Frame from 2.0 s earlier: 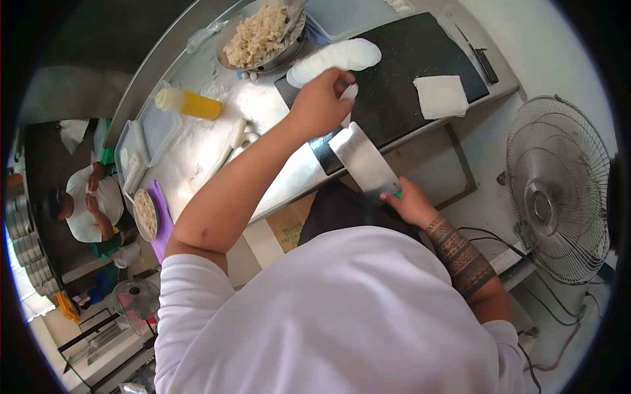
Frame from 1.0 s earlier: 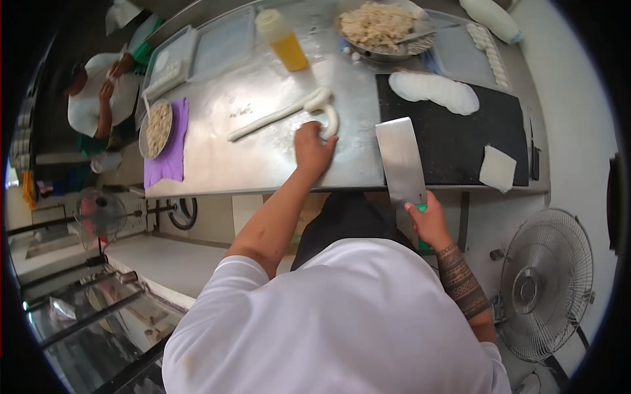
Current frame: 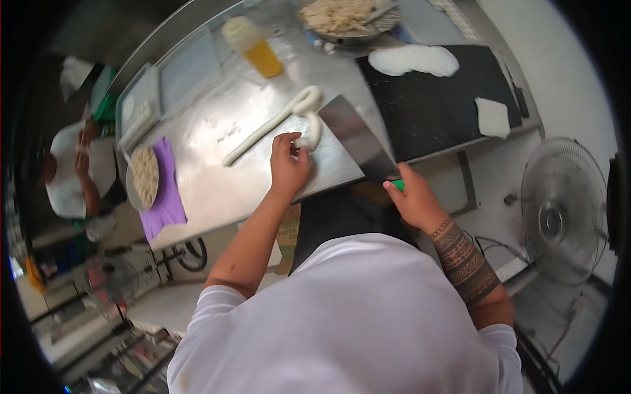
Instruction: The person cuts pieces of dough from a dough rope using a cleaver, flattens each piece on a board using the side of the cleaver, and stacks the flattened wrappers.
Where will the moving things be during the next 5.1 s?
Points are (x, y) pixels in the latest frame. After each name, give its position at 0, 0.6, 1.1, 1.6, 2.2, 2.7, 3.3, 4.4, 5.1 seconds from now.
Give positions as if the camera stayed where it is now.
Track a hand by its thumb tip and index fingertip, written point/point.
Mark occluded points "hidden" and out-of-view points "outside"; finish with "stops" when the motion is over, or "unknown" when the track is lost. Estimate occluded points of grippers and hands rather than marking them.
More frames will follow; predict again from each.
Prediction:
cleaver with green handle: (361, 142) (451, 174) (493, 132) (427, 158) (437, 144) (443, 150) (449, 146) (447, 153) (460, 159)
white dough piece / wrapper: (299, 144) (409, 143) hidden hidden (410, 142) (410, 142) (410, 142) (410, 142) (409, 137)
left hand: (305, 147)/(299, 136) (410, 149)/(412, 140) unknown
right hand: (388, 183)/(396, 168) (453, 199)/(454, 201) (489, 147)/(484, 153) (430, 178)/(434, 166) (440, 161)/(449, 148) (444, 168)/(450, 157) (452, 162)/(458, 152) (445, 170)/(450, 164) (472, 190)/(479, 185)

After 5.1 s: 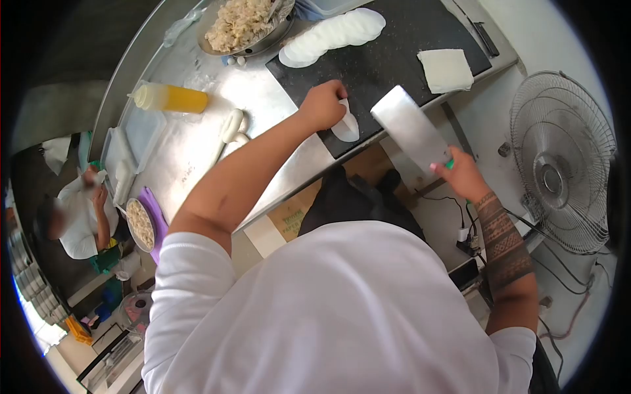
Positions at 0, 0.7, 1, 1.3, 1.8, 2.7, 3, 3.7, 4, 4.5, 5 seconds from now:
cleaver with green handle: (413, 131) (382, 95) (388, 101) (379, 97) (365, 152) (419, 158) (359, 135) (253, 178) (252, 177) (391, 145) (458, 71)
long dough rope: (229, 133) (229, 133) (229, 133) (229, 133) (229, 133) (229, 133) (229, 133) (213, 158) (216, 155) (228, 137) (228, 137)
white dough piece / wrapper: (345, 124) (350, 127) (349, 128) (348, 126) (334, 134) hidden hidden hidden hidden hidden hidden
white dough piece / wrapper: hidden hidden hidden hidden hidden hidden hidden (244, 178) (239, 178) (339, 132) (343, 128)
left hand: (346, 103)/(339, 98) (349, 116)/(356, 108) (345, 115)/(352, 109) (338, 120)/(354, 114) (324, 124)/(333, 122) (348, 79)/(349, 56) (270, 157)/(244, 148) (254, 178)/(242, 176) (247, 179)/(238, 177) (337, 133)/(339, 124) (394, 134)/(389, 92)
right hand: (433, 165)/(445, 155) (398, 124)/(410, 118) (401, 131)/(411, 123) (394, 127)/(405, 119) (386, 183)/(397, 169) (421, 195)/(425, 188) (380, 176)/(382, 168) (295, 183)/(290, 177) (291, 180)/(289, 176) (390, 181)/(393, 180) (462, 109)/(460, 115)

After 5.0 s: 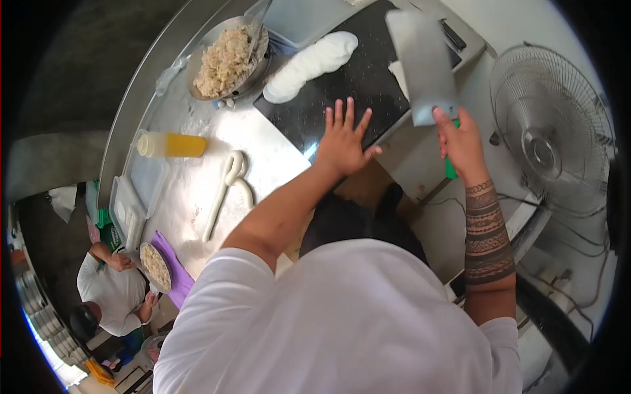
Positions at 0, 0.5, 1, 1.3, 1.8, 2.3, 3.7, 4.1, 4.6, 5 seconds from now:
cleaver with green handle: (425, 74) (384, 125) (371, 175) (363, 142) (371, 150) (368, 156) (383, 123) (382, 170) (342, 163) (377, 164)
white dough piece / wrapper: (331, 152) (334, 148) (334, 148) (334, 148) (334, 148) (334, 148) (334, 148) (329, 148) (327, 142) (369, 25)
left hand: (380, 149)/(369, 109) (347, 107)/(329, 81) (374, 168)/(386, 133) (363, 129)/(371, 96) (370, 141)/(384, 110) (369, 145)/(388, 112) (383, 103)/(396, 80) (347, 129)/(335, 127) (328, 123)/(327, 115) (354, 9)/(349, 4)
right hand: (435, 109)/(436, 116) (399, 155)/(404, 145) (382, 199)/(386, 182) (374, 159)/(383, 138) (378, 169)/(385, 152) (375, 179)/(385, 160) (392, 142)/(401, 127) (406, 196)/(413, 182) (359, 180)/(370, 166) (394, 198)/(405, 187)

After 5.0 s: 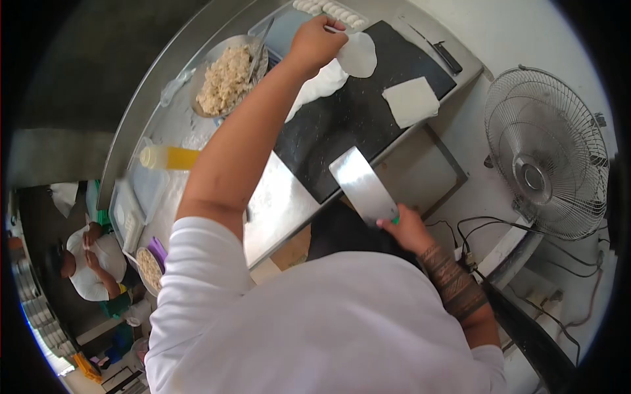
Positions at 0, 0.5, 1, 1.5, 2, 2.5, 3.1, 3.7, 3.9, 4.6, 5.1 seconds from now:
cleaver with green handle: (365, 188) (353, 194) (248, 212) (244, 221) (372, 188) (437, 82) (345, 187) (353, 162) (350, 174) (353, 192) (354, 173)
long dough rope: (226, 178) (226, 178) (217, 208) (226, 191) stops
white dough piece / wrapper: hidden hidden (237, 222) (227, 230) (318, 182) hidden hidden (316, 166) stops
left hand: (346, 36)/(342, 31) (285, 146)/(281, 142) (249, 221)/(238, 220) (238, 225)/(227, 223) (323, 181)/(325, 176) (377, 180)/(373, 139) (349, 172)/(359, 140) (358, 147)/(363, 114) (353, 165)/(363, 131) (358, 190)/(381, 162) (358, 163)/(381, 135)
right hand: (379, 221)/(391, 211) (373, 224)/(380, 213) (284, 215)/(282, 208) (280, 223)/(279, 217) (379, 216)/(384, 217) (431, 113)/(433, 118) (359, 206)/(364, 187) (364, 183)/(376, 162) (355, 196)/(363, 177) (353, 216)/(367, 196) (355, 196)/(366, 177)

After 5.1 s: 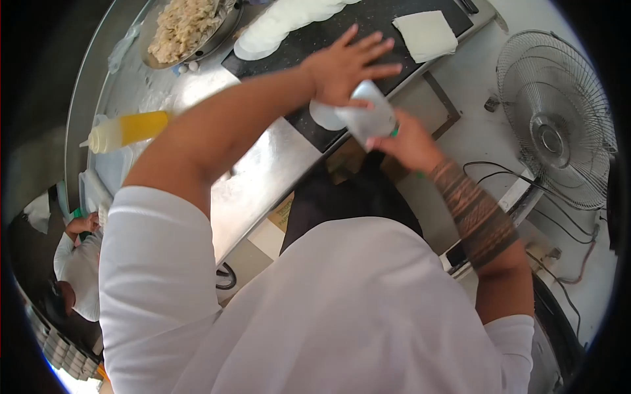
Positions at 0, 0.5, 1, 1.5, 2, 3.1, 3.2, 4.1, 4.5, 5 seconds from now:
cleaver with green handle: (367, 114) (374, 95) (382, 72) (402, 120) (341, 130) (397, 84) (388, 76) (396, 14) (397, 10) (392, 11)
stack of overlapping dough wrappers: (288, 17) (288, 17) (288, 17) (288, 17) (288, 17) (300, 10) (300, 11) (310, 10) outside (184, 55)
white dough piece / wrapper: (327, 114) (327, 114) (327, 114) (334, 119) (362, 109) hidden hidden hidden hidden hidden
left hand: (370, 102)/(401, 69) (377, 85)/(402, 47) (383, 48)/(394, 13) (327, 89)/(318, 85) (338, 77)/(331, 64) (234, 56)/(227, 55) (232, 52)/(225, 54) (251, 35)/(248, 34) outside unknown
right hand: (370, 143)/(379, 119) (378, 123)/(388, 101) (395, 91)/(407, 74) (430, 153)/(438, 134) (363, 156)/(371, 133) (410, 119)/(415, 115) (403, 111)/(408, 109) (406, 48)/(407, 48) stops

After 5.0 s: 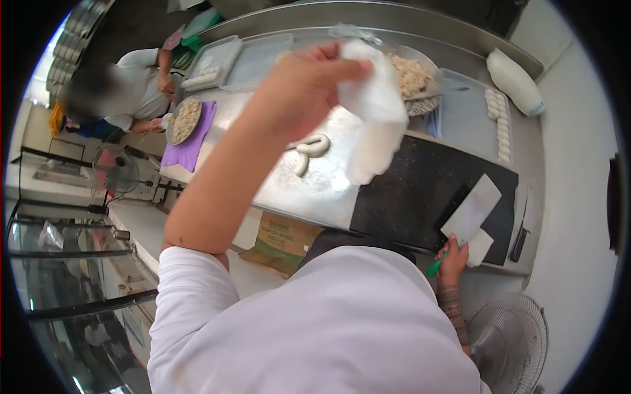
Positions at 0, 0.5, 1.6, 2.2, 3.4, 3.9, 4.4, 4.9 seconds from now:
cleaver with green handle: (469, 213) (468, 212) (387, 200) (295, 192) (450, 277) (514, 258) (407, 244) (379, 256)
long dough rope: (308, 149) (308, 149) (289, 146) (286, 146) (303, 145) stops
stack of overlapping dough wrappers: (375, 113) (222, 14) (253, 73) (253, 73) hidden hidden hidden hidden
white dough piece / wrapper: hidden hidden hidden (285, 180) hidden hidden (383, 223) hidden
left hand: (360, 59)/(367, 52) (192, 26)/(190, 23) (301, 190)/(291, 176) (292, 187)/(288, 177) (397, 239)/(416, 217) (403, 260)/(431, 235) (415, 220)/(434, 187) (386, 256)/(417, 245)
right hand: (452, 235)/(453, 238) (452, 234)/(453, 234) (389, 237)/(393, 225) (312, 221)/(315, 216) (430, 303)/(441, 305) (487, 277)/(483, 277) (390, 270)/(403, 266) (367, 274)/(382, 268)

